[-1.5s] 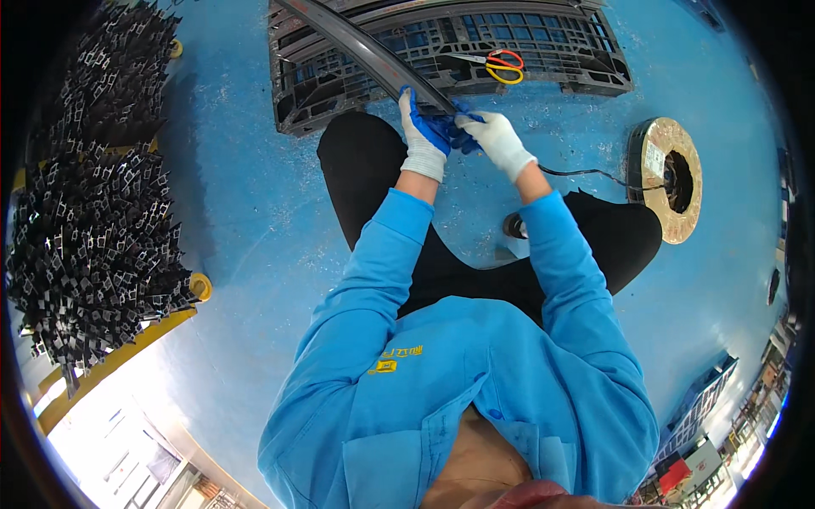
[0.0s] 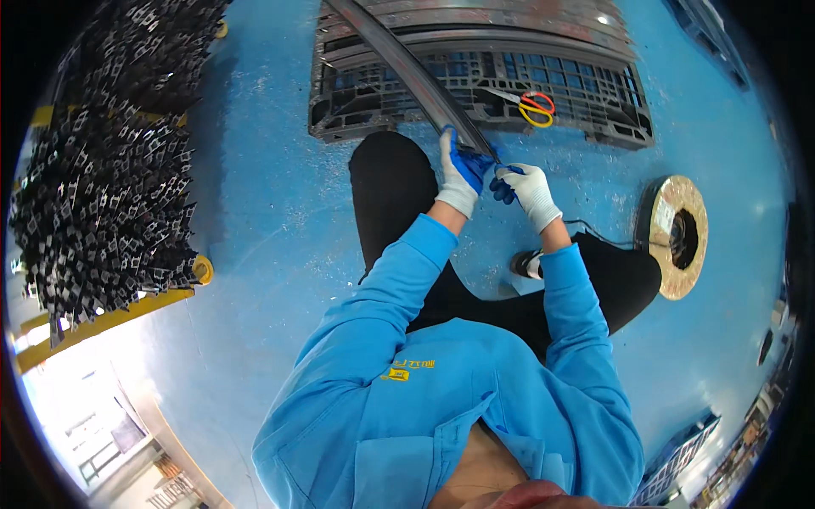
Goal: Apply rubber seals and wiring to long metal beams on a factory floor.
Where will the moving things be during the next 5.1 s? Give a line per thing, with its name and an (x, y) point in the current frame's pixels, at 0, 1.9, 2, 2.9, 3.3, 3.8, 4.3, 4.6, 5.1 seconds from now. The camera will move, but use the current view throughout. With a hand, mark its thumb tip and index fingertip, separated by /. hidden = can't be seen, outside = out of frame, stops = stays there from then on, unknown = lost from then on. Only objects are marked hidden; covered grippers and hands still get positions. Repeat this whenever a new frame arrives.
long dark gray metal beam: (388, 48) (386, 52) (385, 52) (375, 55) (391, 69) (398, 86) (403, 83) stops
red and yellow handled scissors: (523, 103) (523, 103) (523, 103) (523, 103) (521, 106) (508, 130) (526, 177) stops
black rubber seal strip: (579, 223) (565, 211) (564, 211) (511, 207) (518, 191) (519, 207) (520, 198) stops
left hand: (446, 129)/(468, 130) (435, 141)/(466, 138) (437, 142)/(467, 140) (431, 159)/(446, 158) (442, 158)/(457, 153) (469, 185)/(459, 172) (477, 188)/(460, 168) (479, 183)/(461, 167) (478, 180)/(465, 164)
right hand: (500, 174)/(496, 181) (495, 177)/(492, 176) (494, 177)/(491, 176) (519, 116)/(519, 107) (527, 115)/(527, 105) (520, 149)/(512, 134) (525, 193)/(531, 185) (531, 190)/(534, 181) (525, 187)/(531, 179)

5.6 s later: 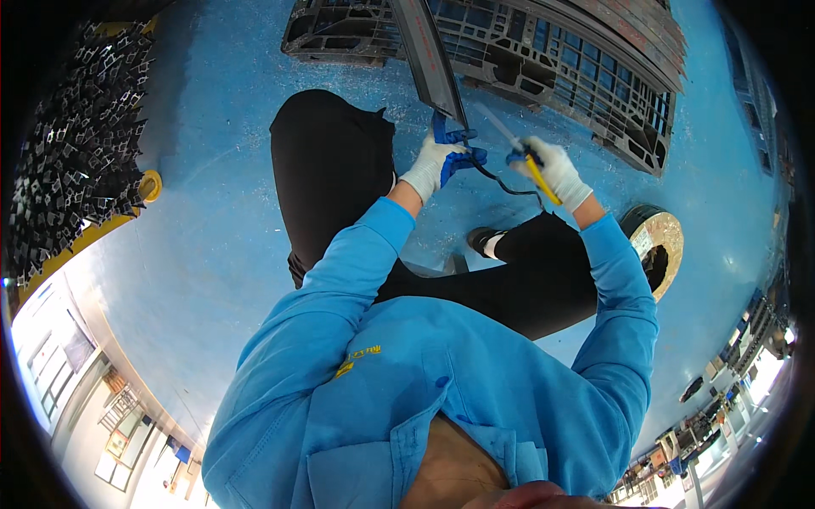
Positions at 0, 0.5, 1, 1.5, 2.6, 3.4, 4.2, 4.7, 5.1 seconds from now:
long dark gray metal beam: (415, 25) outside outside outside outside hidden hidden hidden hidden
red and yellow handled scissors: (525, 155) (539, 84) stops
black rubber seal strip: (507, 190) (506, 193) (556, 199) (572, 174) (591, 283) outside hidden (356, 5) (460, 187)
left hand: (455, 140)/(457, 124) (465, 155)/(462, 129) (478, 138)/(472, 117) (471, 112)/(471, 102) (512, 97)/(535, 85) unknown
right hand: (513, 171)/(518, 154) (542, 95)/(551, 90) (518, 138)/(515, 140) (452, 72)/(462, 60) (610, 251)/(627, 238) unknown

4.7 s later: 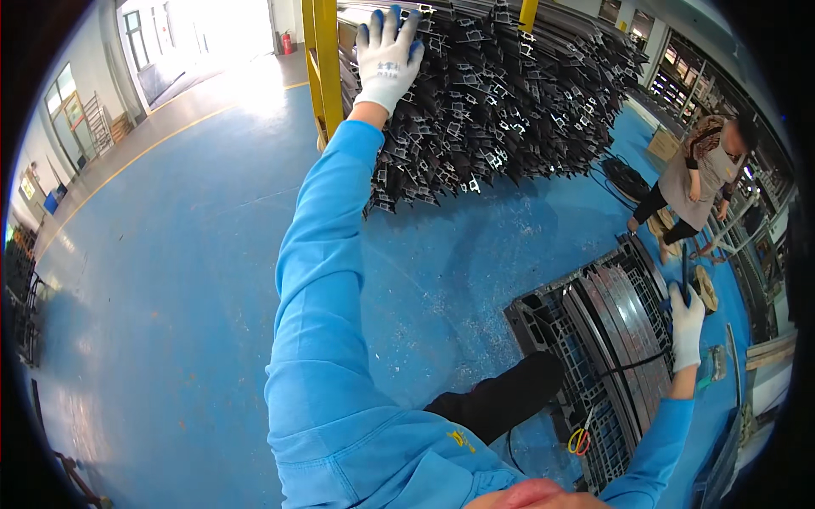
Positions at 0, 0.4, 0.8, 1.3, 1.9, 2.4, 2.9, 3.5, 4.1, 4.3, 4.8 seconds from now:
black rubber seal strip: (630, 366) (530, 448) (584, 453) (570, 444) (583, 431) (588, 428) (553, 448) (552, 459) (568, 454) (560, 456) (542, 472)
long dark gray metal beam: (596, 356) (596, 356) (596, 356) (596, 356) (615, 389) (607, 406) (637, 412) (617, 418) (600, 378) (591, 381) (588, 382)
left hand: (414, 45)/(404, 18) (403, 56)/(391, 32) (391, 42)/(383, 21) (546, 163)/(558, 146) (574, 340)/(586, 328) (564, 350)/(575, 345) (606, 374)/(616, 366) (590, 413)/(592, 397) (592, 393)/(581, 379) (582, 397)/(570, 388) (556, 425)/(554, 442)
right hand: (674, 285)/(675, 285) (698, 380)/(703, 381) (687, 437)/(684, 442) (624, 455)/(624, 457) (585, 463)/(585, 463) (585, 457)/(583, 458) (608, 433)/(600, 430) (613, 432)/(610, 427) (552, 426)/(552, 422) (554, 437)/(552, 433) (571, 471)/(568, 470)

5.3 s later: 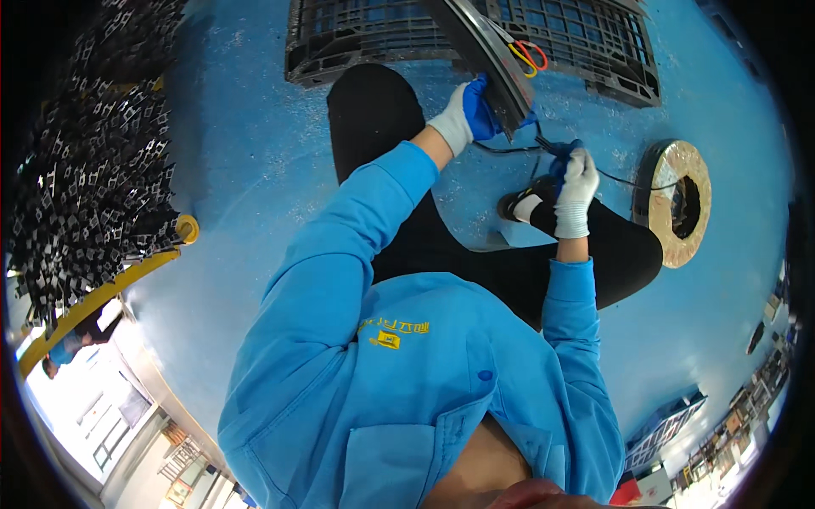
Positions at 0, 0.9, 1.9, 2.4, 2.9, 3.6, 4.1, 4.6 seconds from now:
black rubber seal strip: (509, 150) (555, 152) (566, 154) (545, 150) (540, 150) (520, 147) (522, 144) (495, 176)
left hand: (485, 74)/(510, 80) (499, 83)/(522, 89) (510, 82)/(522, 92) (516, 94)/(515, 94) (516, 87)/(509, 91) (512, 86)/(510, 88) (520, 87)/(520, 92) (521, 95)/(520, 100)
right hand: (574, 154)/(568, 149) (532, 179)/(540, 167) (514, 144)/(506, 150) (526, 155)/(519, 157) (533, 163)/(527, 167) (529, 150)/(519, 155) (527, 159)/(521, 162) (529, 152)/(524, 156)

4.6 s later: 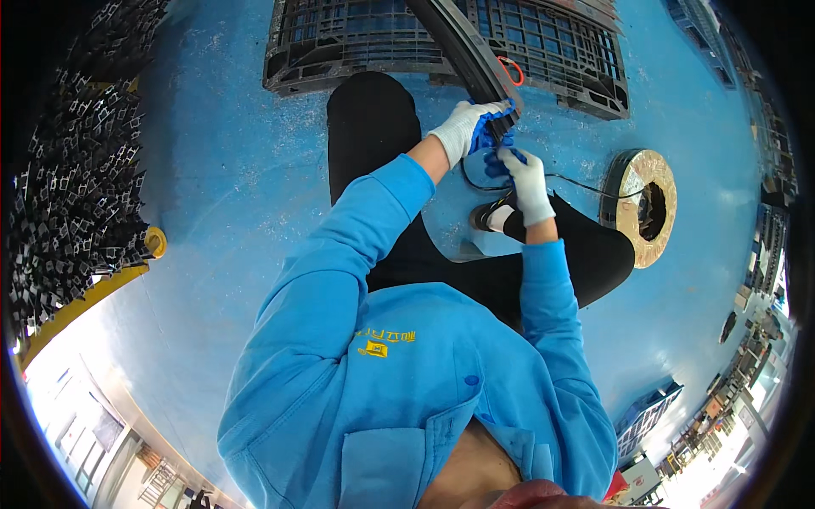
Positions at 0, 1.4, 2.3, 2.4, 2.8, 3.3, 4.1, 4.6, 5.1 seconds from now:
black rubber seal strip: (474, 186) (497, 195) (503, 199) (504, 198) (564, 188) (570, 182) (570, 179) (572, 181) (574, 175)
long dark gray metal beam: (452, 32) (449, 23) (433, 8) (435, 8) (437, 10) (446, 16) (431, 2) stops
left hand: (502, 108)/(499, 113) (497, 104)/(500, 107) (484, 86)/(485, 97) (485, 87)/(485, 98) (488, 95)/(486, 107) (496, 107)/(491, 119) (487, 79)/(483, 88) (493, 79)/(492, 85) (499, 83)/(499, 87)
right hand: (507, 163)/(501, 167) (509, 155)/(500, 161) (506, 160)/(498, 166) (506, 157)/(498, 162) (504, 161)/(497, 162) (506, 151)/(497, 153) (508, 145)/(498, 148) (506, 154)/(500, 154) (506, 152)/(500, 151)

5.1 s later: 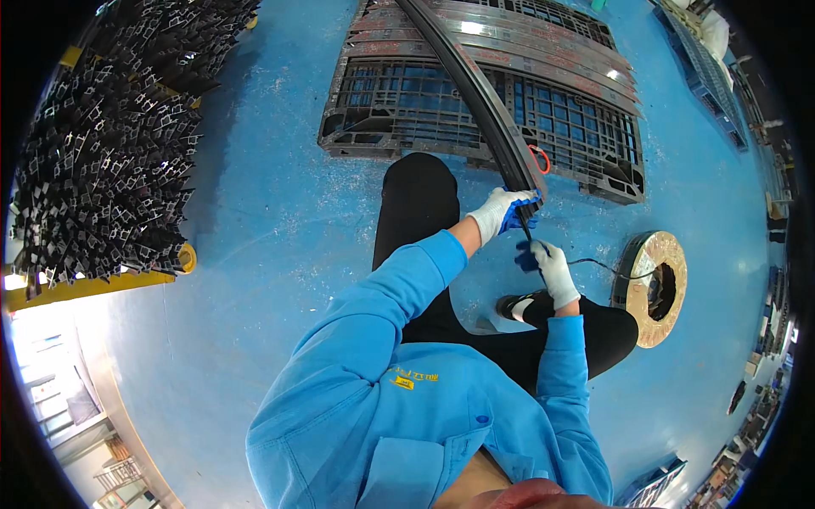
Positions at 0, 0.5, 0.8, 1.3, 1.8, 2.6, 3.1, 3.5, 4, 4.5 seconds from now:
black rubber seal strip: (586, 260) (591, 267) (583, 267) (593, 271) (528, 232) (583, 268) (592, 255) (593, 273) (583, 264) (583, 275)
long dark gray metal beam: (474, 87) (471, 87) (486, 100) (493, 112) (485, 102) (475, 84) (475, 85) (475, 86) (476, 84) (482, 92)
left hand: (526, 173)/(526, 176) (527, 178)/(529, 179) (536, 194)/(539, 196) (530, 186)/(525, 196) (524, 182)/(525, 183) (522, 174)/(523, 175) (524, 181)/(525, 183) (527, 183)/(528, 186) (529, 185)/(530, 189) (525, 197)/(530, 203)
right hand: (527, 237)/(521, 236) (534, 246)/(528, 247) (536, 236)/(531, 236) (536, 273)/(542, 260) (530, 256)/(530, 247) (531, 240)/(536, 230) (537, 245)/(542, 234) (536, 261)/(542, 254) (531, 248)/(535, 239) (526, 247)/(533, 237)

